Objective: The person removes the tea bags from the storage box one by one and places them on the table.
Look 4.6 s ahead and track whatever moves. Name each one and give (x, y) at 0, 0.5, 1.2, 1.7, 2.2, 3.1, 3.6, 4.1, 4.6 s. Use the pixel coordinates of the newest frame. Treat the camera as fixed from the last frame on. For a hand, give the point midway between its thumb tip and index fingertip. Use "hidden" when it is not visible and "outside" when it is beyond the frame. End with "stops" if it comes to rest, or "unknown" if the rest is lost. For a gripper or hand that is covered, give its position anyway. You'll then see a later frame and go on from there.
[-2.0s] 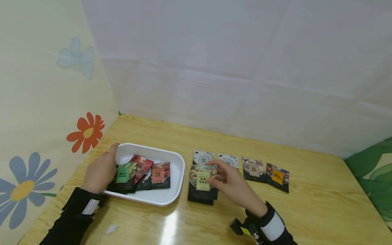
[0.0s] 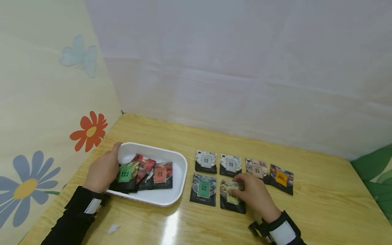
salmon-label tea bag: (161, 176) (161, 176) (161, 176) (160, 175) (157, 177) (161, 180) (187, 175) (241, 191) (261, 197)
right hand: (238, 188) (233, 187) (185, 181) (163, 176) (165, 175) (168, 175) (196, 169) (250, 181) (268, 188)

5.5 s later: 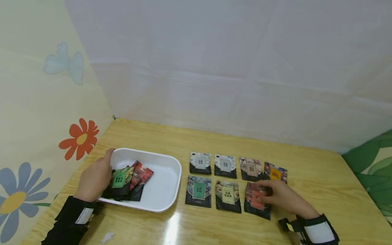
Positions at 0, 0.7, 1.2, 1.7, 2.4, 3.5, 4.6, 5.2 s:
right hand: (262, 193) (260, 193) (242, 187) (172, 187) (146, 179) (143, 173) (143, 173) (149, 167)

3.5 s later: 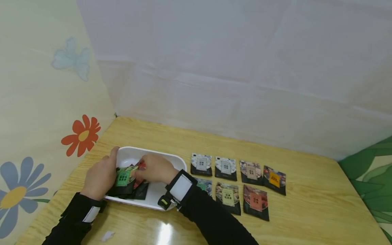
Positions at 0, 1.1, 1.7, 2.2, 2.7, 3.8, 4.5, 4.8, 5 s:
bright red tea bag: (138, 176) (139, 177) (140, 174) (152, 165) (200, 172) (291, 212) (288, 217) stops
right hand: (145, 172) (145, 172) (151, 167) (165, 158) (213, 164) (301, 197) (294, 204) stops

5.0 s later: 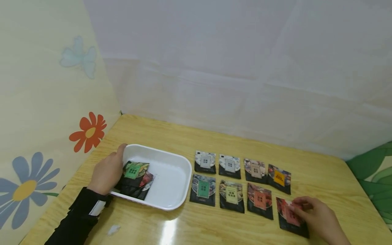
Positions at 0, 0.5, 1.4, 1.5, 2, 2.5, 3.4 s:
green-label tea bag: (133, 173) (133, 173) (133, 173) (133, 173) (132, 173) (131, 172) (149, 163)
right hand: (298, 204) (269, 192) (153, 170) (147, 166) (141, 163) (139, 172) (153, 158)

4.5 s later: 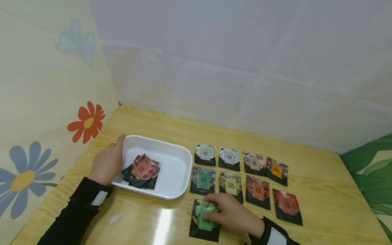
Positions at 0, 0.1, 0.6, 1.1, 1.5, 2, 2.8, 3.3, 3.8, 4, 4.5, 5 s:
green-label tea bag: (206, 220) (205, 218) (205, 218) (204, 219) (203, 229) stops
red and black tea bag: (140, 170) (140, 170) (140, 170) (140, 170) (140, 170) (140, 170) (140, 170) (135, 169) (133, 168) (133, 168) (139, 161) (155, 177)
right hand: (208, 211) (209, 210) (209, 209) (205, 210) (189, 201) (185, 196) (158, 180) (139, 172) (139, 175) (140, 174) (152, 166) (164, 179)

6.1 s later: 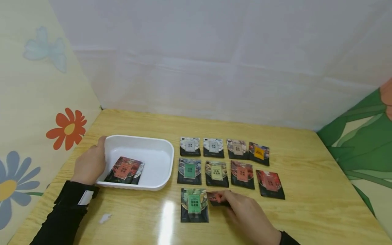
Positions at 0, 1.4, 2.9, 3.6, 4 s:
red and black tea bag: (218, 199) (221, 203) (224, 206) stops
right hand: (230, 204) (221, 215) (121, 187) (116, 179) (118, 176)

